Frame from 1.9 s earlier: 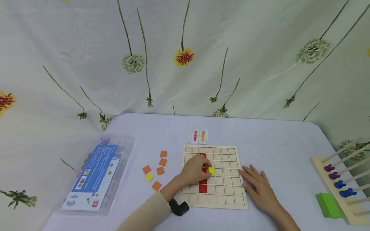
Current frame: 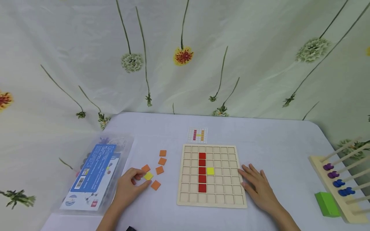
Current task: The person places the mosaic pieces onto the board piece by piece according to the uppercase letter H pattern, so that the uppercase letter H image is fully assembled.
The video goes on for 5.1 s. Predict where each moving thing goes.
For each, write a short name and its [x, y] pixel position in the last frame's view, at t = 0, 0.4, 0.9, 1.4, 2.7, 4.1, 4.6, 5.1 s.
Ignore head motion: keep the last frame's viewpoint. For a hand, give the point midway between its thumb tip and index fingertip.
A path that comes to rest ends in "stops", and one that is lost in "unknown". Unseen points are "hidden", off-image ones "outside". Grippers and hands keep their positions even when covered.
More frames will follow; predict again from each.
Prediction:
yellow square tile: [148, 176] [149, 177] [149, 177] [146, 174] [216, 166] [218, 171] stops
left hand: [141, 177] [142, 178] [141, 178] [138, 175] [208, 167] [197, 164] [145, 157] [140, 164]

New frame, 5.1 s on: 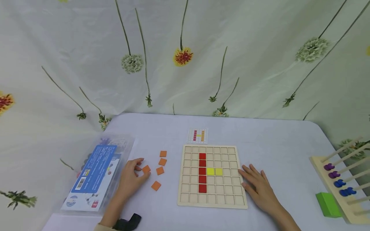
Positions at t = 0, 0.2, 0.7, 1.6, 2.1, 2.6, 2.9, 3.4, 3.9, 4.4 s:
orange square tile: [146, 169] [146, 169] [146, 169] [174, 154] [216, 152] [226, 155] stops
left hand: [140, 165] [139, 166] [139, 169] [167, 155] [209, 152] [219, 155] [217, 156] [217, 156] [209, 152] [162, 145]

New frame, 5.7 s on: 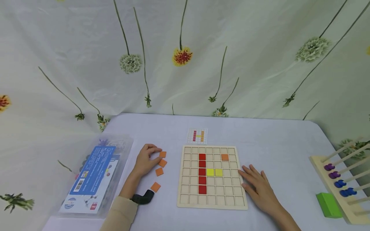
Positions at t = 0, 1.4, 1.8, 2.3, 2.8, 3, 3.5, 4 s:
orange square tile: [163, 155] [193, 151] [220, 158] [226, 163] stops
left hand: [154, 154] [186, 153] [213, 159] [219, 164] [218, 165] [216, 162] [176, 152] [156, 158]

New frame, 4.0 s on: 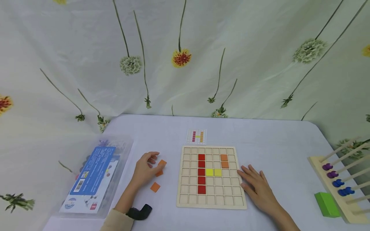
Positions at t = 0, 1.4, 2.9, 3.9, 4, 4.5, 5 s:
orange square tile: [162, 164] [162, 161] [227, 172] stops
left hand: [155, 159] [154, 163] [218, 172] [212, 167] [204, 164] [155, 163] [149, 170]

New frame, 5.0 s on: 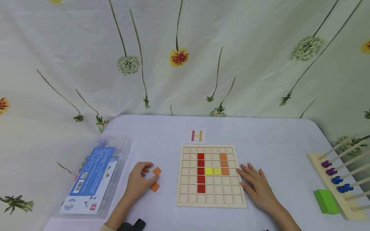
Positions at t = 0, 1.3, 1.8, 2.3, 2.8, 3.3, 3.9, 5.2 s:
orange square tile: [157, 171] [161, 167] [200, 168] [226, 177] [227, 178] stops
left hand: [149, 170] [153, 168] [192, 168] [218, 176] [219, 179] [219, 179] [197, 174] [148, 184]

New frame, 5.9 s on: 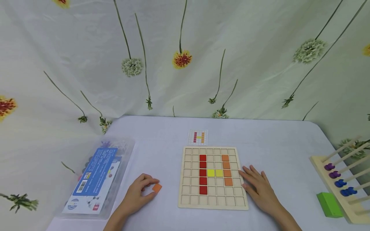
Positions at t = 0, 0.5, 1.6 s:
orange square tile: [157, 188] [158, 186] [225, 188]
left hand: [151, 187] [151, 186] [217, 188]

